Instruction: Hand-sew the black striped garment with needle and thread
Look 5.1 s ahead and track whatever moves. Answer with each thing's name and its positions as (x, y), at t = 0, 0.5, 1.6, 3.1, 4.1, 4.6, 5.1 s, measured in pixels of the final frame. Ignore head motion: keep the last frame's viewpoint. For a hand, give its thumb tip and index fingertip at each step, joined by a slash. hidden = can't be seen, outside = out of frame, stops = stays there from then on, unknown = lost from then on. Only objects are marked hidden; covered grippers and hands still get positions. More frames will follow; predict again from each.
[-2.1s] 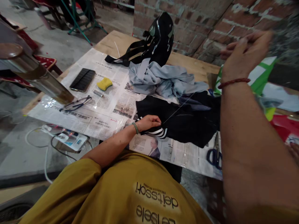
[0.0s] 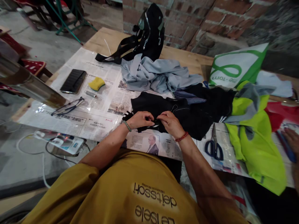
black garment with white stripes: (168, 113) (168, 112) (168, 112) (176, 115) stops
sewing needle with white thread: (156, 119) (156, 119) (158, 117) (172, 118) (162, 121) stops
left hand: (154, 123)/(154, 121) (154, 121)/(153, 122) (156, 122)/(155, 123) (158, 117)/(155, 117) (161, 123)/(158, 119) stops
right hand: (161, 118)/(155, 118) (160, 120)/(155, 120) (157, 113)/(159, 116) (172, 121)/(172, 117) (164, 122)/(161, 122) (168, 121)/(165, 121) (165, 120)/(163, 120)

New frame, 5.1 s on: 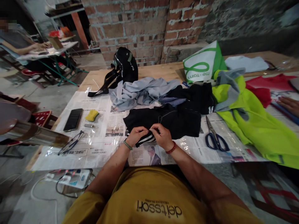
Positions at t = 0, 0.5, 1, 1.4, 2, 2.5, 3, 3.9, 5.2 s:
sewing needle with white thread: (149, 129) (148, 130) (148, 131) (149, 130) (152, 117) (160, 96) (171, 72) (153, 106) (159, 126)
right hand: (152, 129)/(151, 130) (150, 130)/(149, 130) (150, 131)/(149, 133) (151, 131)/(149, 133) (151, 117)/(152, 117) (162, 93)/(160, 94) (174, 69)/(170, 68) (156, 105)/(154, 105) (161, 127)/(159, 125)

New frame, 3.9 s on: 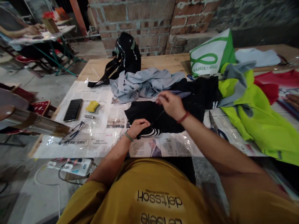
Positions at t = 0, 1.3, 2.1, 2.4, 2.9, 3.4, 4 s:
sewing needle with white thread: (158, 97) (162, 118) (153, 128) (153, 128) (155, 128) (154, 127) (153, 118)
left hand: (151, 124)/(150, 125) (149, 125)/(148, 125) (151, 126)/(151, 126) (151, 127)/(152, 128) (153, 129)/(155, 130) (152, 127)/(154, 128) (152, 127)/(154, 127)
right hand: (160, 96)/(158, 97) (165, 119)/(162, 118) (155, 131)/(153, 133) (155, 130)/(152, 132) (156, 130)/(153, 131) (154, 128)/(154, 127) (156, 116)/(155, 120)

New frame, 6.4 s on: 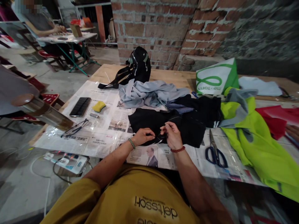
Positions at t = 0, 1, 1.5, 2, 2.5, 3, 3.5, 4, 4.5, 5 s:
black garment with white stripes: (166, 125) (165, 127) (163, 127) (165, 127) (164, 126) (166, 128) (168, 129) (170, 130) (169, 129) (167, 127)
sewing needle with white thread: (165, 124) (182, 100) (193, 93) (177, 108) (163, 122) (169, 124) (170, 124) (170, 124) (174, 123) (171, 123)
left hand: (155, 137)/(155, 137) (154, 138)/(154, 138) (154, 138)/(155, 138) (154, 138)/(154, 138) (154, 138)/(155, 138) (152, 137)/(153, 136) (139, 139)/(140, 135) (133, 131)/(140, 126) (152, 139)/(154, 136) (153, 138)/(153, 138)
right hand: (166, 124)/(166, 124) (185, 96)/(187, 97) (194, 91)/(193, 91) unknown

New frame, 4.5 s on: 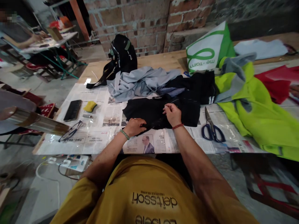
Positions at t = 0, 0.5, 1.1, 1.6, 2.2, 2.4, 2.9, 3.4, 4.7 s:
black garment with white stripes: (160, 114) (157, 114) (158, 112) (156, 114) (153, 114) (153, 114) (150, 114) stops
sewing needle with white thread: (164, 108) (162, 108) (161, 108) (161, 109) (158, 109) (147, 111) (147, 120) (146, 124) (145, 122)
right hand: (165, 106)/(164, 106) (162, 107)/(162, 107) (162, 107)/(162, 107) (162, 108)/(161, 108) (158, 108)/(157, 107) (150, 112)/(146, 112) (150, 120)/(146, 122) (148, 123)/(146, 125) (143, 120)/(147, 123)

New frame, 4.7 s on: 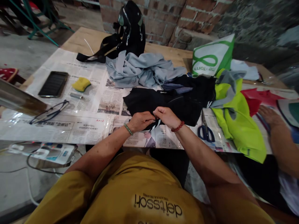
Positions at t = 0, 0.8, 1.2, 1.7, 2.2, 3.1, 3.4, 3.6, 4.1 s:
sewing needle with white thread: (154, 114) (160, 120) (154, 118) (155, 117) (156, 118) (159, 116) (156, 116) (157, 117) (155, 116)
right hand: (153, 111)/(156, 116) (162, 121)/(161, 118) (156, 119)/(154, 118) (157, 118)/(155, 118) (157, 120)/(156, 120) (160, 114)/(161, 116) (156, 116)/(156, 116) (158, 114)/(159, 115) (156, 113)/(157, 114)

